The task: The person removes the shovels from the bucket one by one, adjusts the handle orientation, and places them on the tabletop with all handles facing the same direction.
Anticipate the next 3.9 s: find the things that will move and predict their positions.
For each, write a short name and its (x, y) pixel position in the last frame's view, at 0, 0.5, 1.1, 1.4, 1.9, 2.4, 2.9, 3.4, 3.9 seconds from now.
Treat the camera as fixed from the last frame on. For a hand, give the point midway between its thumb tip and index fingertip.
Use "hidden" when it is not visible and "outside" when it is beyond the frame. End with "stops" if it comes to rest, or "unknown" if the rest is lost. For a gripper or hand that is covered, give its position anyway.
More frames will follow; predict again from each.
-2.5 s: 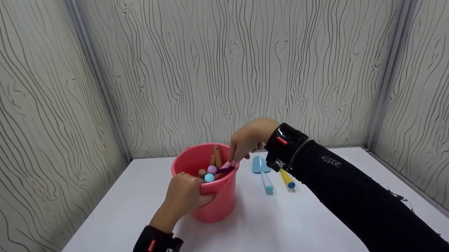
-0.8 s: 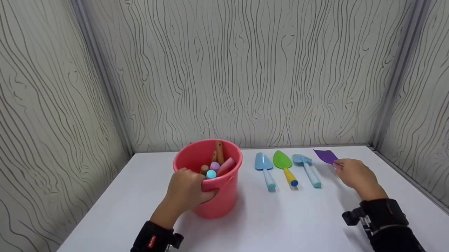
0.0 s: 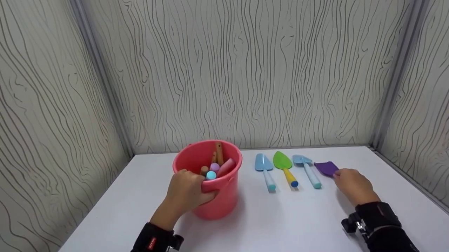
purple shovel with dusty pink handle: (333, 172) (330, 172) (329, 171) (329, 171) (326, 167) (325, 167) (325, 167) (325, 167) hidden

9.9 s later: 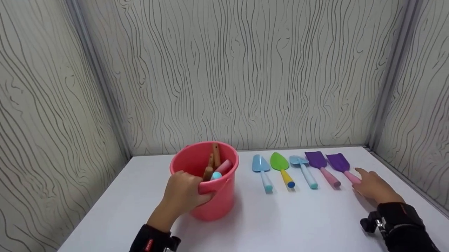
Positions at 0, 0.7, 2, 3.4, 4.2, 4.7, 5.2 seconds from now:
right hand: (360, 183) (363, 185) (356, 183) (356, 174) (275, 156) (211, 182) (212, 186)

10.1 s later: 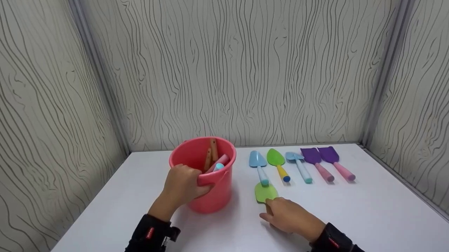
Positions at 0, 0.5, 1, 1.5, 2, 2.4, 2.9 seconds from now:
light blue shovel: (219, 167) (219, 167) (219, 167) (215, 169) (214, 165) (213, 162) (211, 159)
right hand: (270, 223) (274, 207) (261, 178) (216, 172) unknown

